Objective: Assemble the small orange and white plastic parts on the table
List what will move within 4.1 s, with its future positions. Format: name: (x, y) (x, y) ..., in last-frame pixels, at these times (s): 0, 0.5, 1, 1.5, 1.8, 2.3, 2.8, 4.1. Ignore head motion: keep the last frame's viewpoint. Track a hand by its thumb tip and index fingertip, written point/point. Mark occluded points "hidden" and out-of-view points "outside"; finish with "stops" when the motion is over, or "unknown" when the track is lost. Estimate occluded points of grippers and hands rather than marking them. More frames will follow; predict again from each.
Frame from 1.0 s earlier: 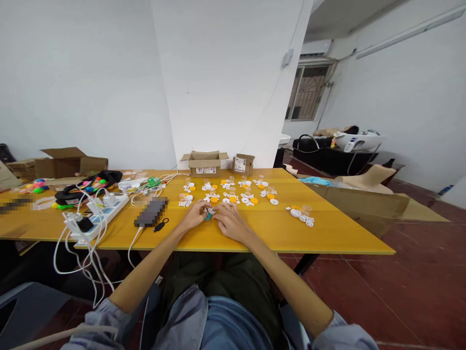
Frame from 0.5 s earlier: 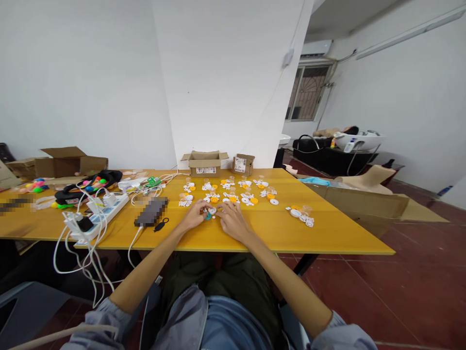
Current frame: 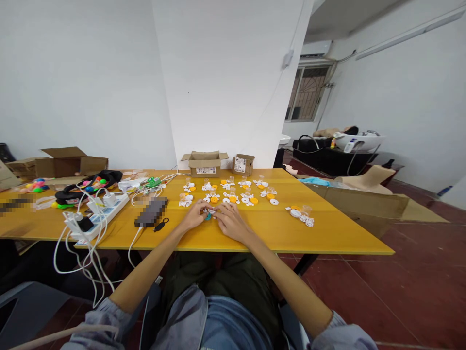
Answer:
left hand: (205, 214)/(214, 212) (206, 214)/(214, 211) (206, 214)/(213, 212) (206, 215)/(214, 213) (207, 215)/(213, 214) (210, 214)/(213, 215) (210, 212)/(214, 214) (204, 199)/(208, 204)
right hand: (218, 219)/(208, 216) (216, 218)/(211, 219) (216, 217)/(210, 216) (223, 212)/(216, 213) (229, 209)/(221, 202) (229, 209)/(221, 206) (223, 212)/(217, 211) (203, 217)/(203, 215)

